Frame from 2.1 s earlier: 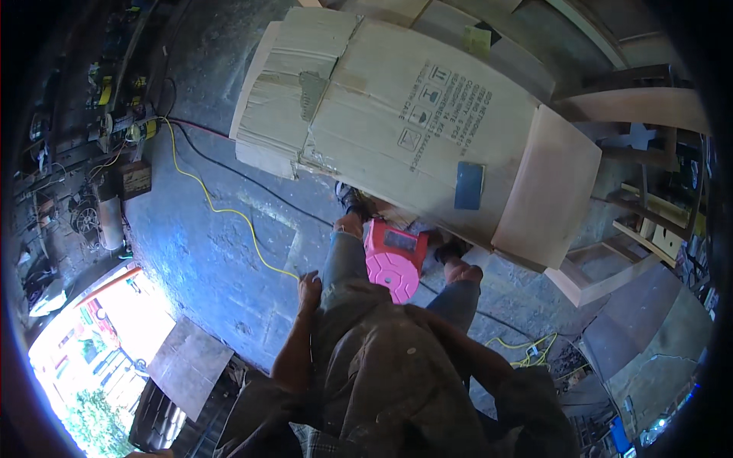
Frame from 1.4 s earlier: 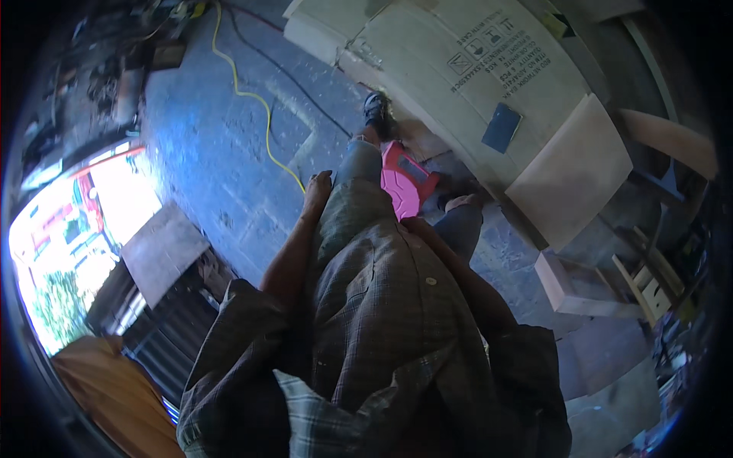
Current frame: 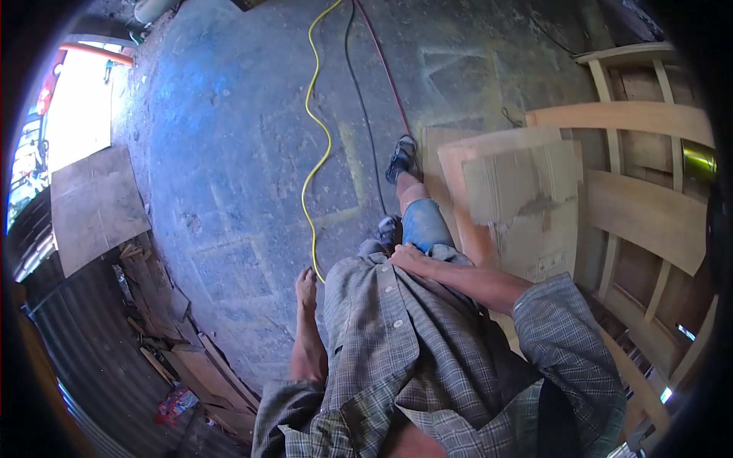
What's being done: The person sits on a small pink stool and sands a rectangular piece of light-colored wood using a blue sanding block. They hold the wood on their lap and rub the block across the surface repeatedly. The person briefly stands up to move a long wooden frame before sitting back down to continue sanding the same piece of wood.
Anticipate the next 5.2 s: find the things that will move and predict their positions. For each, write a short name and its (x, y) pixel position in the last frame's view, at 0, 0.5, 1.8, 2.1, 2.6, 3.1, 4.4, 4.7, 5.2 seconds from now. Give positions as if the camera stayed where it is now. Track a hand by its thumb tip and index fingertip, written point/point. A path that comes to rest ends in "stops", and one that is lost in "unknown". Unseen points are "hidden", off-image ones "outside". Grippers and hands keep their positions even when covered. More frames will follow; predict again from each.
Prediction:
light plywood panel with brown patches: hidden hidden (566, 160) (566, 160) (566, 160) (566, 160) (602, 176) (593, 214) (541, 241)
left hand: (310, 271)/(311, 267) (292, 232)/(293, 229) (444, 8)/(442, 12) (490, 14)/(483, 17) (525, 35)/(535, 40) (551, 47)/(565, 56) (544, 41)/(556, 52) (536, 42)/(546, 52) (534, 52)/(537, 54)
right hand: (392, 269)/(394, 269) (368, 174)/(369, 177) (513, 113)/(509, 113) (513, 94)/(508, 94) (539, 98)/(535, 98) (532, 142)/(517, 150) (601, 163)/(597, 165) (585, 194)/(578, 199) (510, 232)/(498, 244)

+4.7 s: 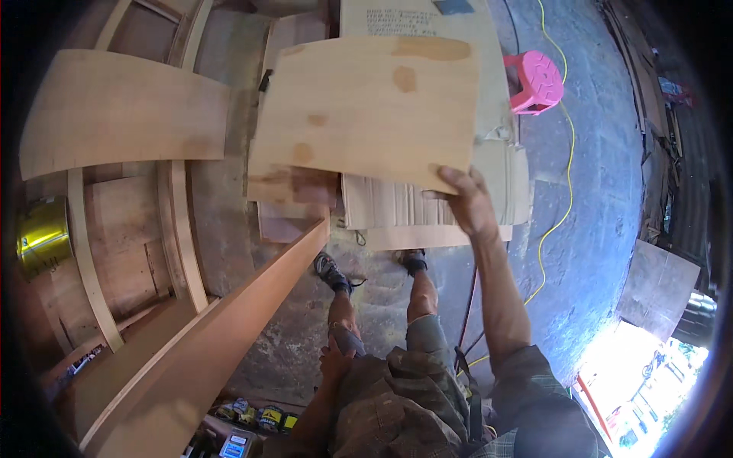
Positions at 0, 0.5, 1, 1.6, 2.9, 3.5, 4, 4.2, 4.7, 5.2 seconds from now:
light plywood panel with brown patches: (366, 109) (425, 83) (426, 86) stops
left hand: (355, 352)/(330, 338) (365, 341)/(349, 334) (357, 312)/(353, 307) (339, 296)/(332, 283) (560, 159)/(549, 152) (560, 243)/(552, 243) (524, 191)/(509, 195) (530, 178)/(518, 181) (490, 140)/(478, 151) (480, 134)/(470, 148)
right hand: (439, 167)/(429, 152) (503, 128)/(508, 116) (498, 343)/(498, 340) (519, 348)/(518, 339) (622, 248)/(619, 255) (610, 101)/(607, 101) (595, 90)/(587, 88) (577, 74)/(569, 73) (486, 42)/(479, 42) (462, 59)/(453, 56)

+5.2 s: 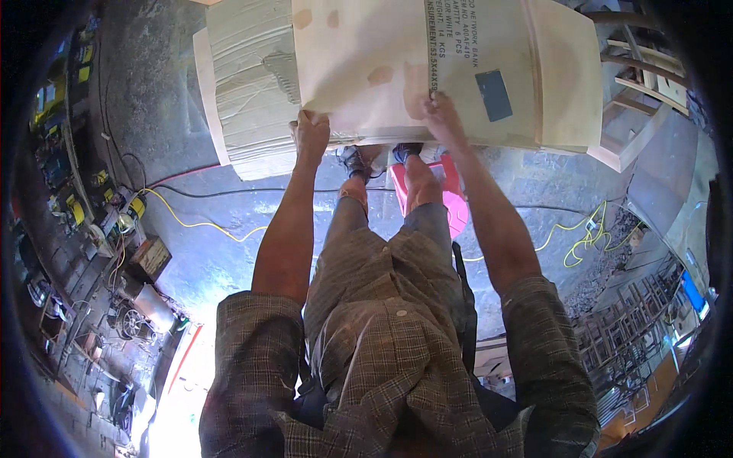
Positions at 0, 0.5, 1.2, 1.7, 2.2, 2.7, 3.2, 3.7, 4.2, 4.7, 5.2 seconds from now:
light plywood panel with brown patches: (362, 55) (406, 65) (408, 80) (415, 112) (404, 113) (407, 81) (412, 67) (415, 67) (415, 64) (420, 77) (414, 70)
blue sanding block: (494, 95) (494, 95) (489, 90) (505, 87) (478, 101) (487, 107) (484, 133) (506, 133) (468, 84) (463, 99) (463, 91)
left hand: (322, 118)/(309, 111) (362, 131)/(356, 124) (352, 131)/(343, 124) (353, 125)/(346, 120) (344, 127)/(340, 121) (381, 134)/(360, 118) (393, 129)/(369, 119) (406, 122)/(376, 107) (395, 69)/(377, 47) (397, 78)/(381, 60) (390, 73)/(374, 50)
right hand: (420, 103)/(426, 94) (447, 124)/(454, 118) (476, 107)/(500, 90) (510, 99)/(513, 85) (488, 107)/(486, 92) (487, 104)/(491, 92) (477, 133)/(482, 114) (493, 132)/(504, 115) (460, 97)/(462, 76) (453, 109)/(454, 89) (452, 98)/(455, 76)

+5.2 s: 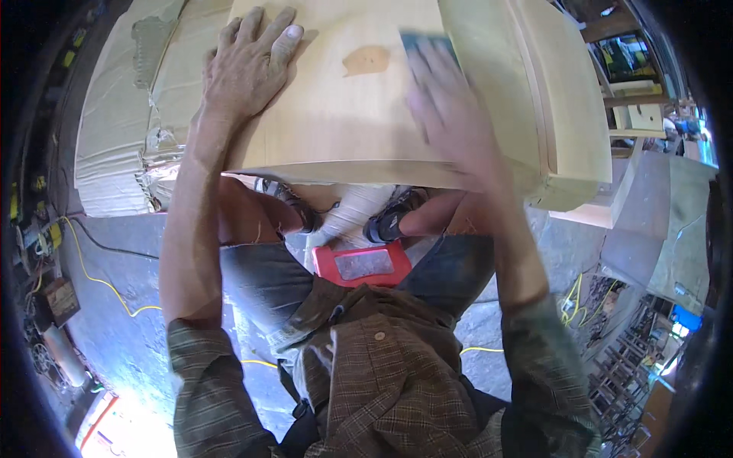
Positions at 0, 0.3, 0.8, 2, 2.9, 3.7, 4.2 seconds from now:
light plywood panel with brown patches: (349, 69) (359, 65) (350, 72) (344, 49) (318, 70) (316, 79) (329, 75)
blue sanding block: (429, 55) (433, 18) hidden (467, 76) (419, 90) (405, 90) (408, 145)
left hand: (296, 32)/(284, 8) (300, 27)/(292, 2) (272, 32)/(278, 7) (257, 27)/(261, 6) (283, 14)/outside (278, 15)/outside (284, 10)/outside
right hand: (407, 90)/(415, 54) (414, 50)/(419, 23) (417, 64)/(417, 32) (460, 114)/(468, 79) (411, 150)/(406, 113) (406, 133)/(394, 102) (407, 184)/(394, 151)

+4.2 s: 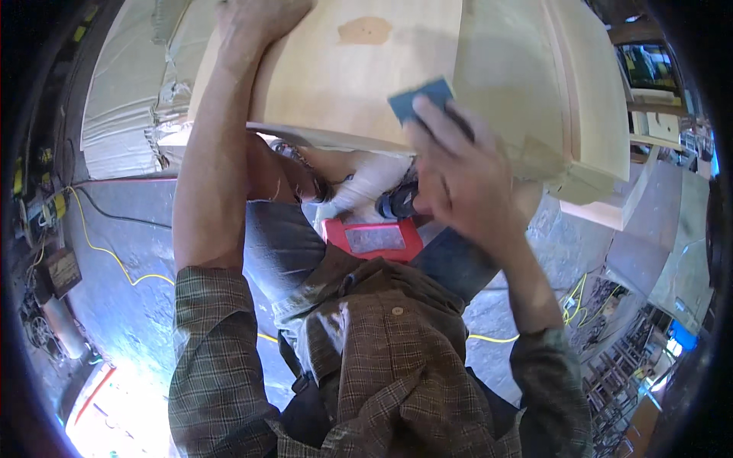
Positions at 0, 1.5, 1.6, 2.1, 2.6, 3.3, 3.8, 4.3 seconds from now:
light plywood panel with brown patches: (344, 44) (328, 44) (345, 48) (348, 51) (344, 66) (346, 69) (347, 49) (344, 12)
blue sanding block: (426, 108) (416, 92) (434, 130) (462, 52) (471, 122) (462, 86) (467, 97) (456, 81)
right hand: (424, 148)/(411, 113) (418, 132)/(410, 100) (430, 152)/(424, 123) (446, 106)/(441, 80) (454, 163)/(459, 115) (429, 93)/(484, 61) (437, 100)/(501, 66) (446, 72)/(484, 45)

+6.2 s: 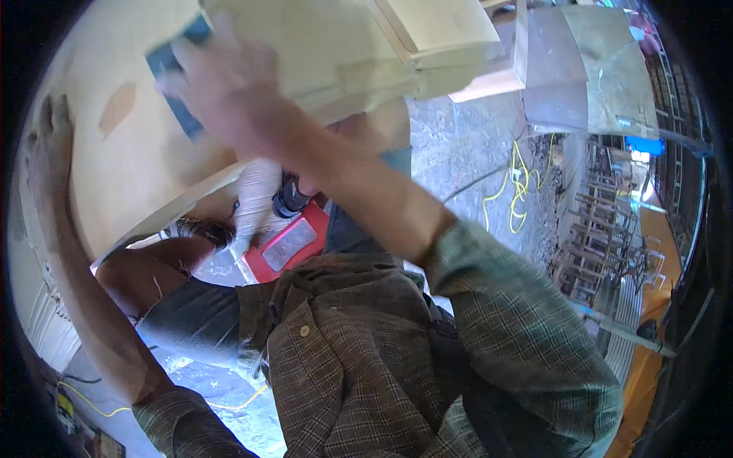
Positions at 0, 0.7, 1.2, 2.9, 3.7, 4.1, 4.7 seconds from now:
light plywood panel with brown patches: hidden (137, 116) (128, 117) (136, 121) (117, 108) (120, 111) (118, 119)
blue sanding block: (183, 74) (312, 162) (135, 150) (97, 123) (122, 159) (131, 122) (152, 137)
right hand: (173, 101)/(185, 71) (306, 168)/(295, 118) (166, 171)/(131, 146) (135, 147)/(113, 131) (122, 180)/(107, 166) (142, 152)/(122, 134) (152, 152)/(133, 137)

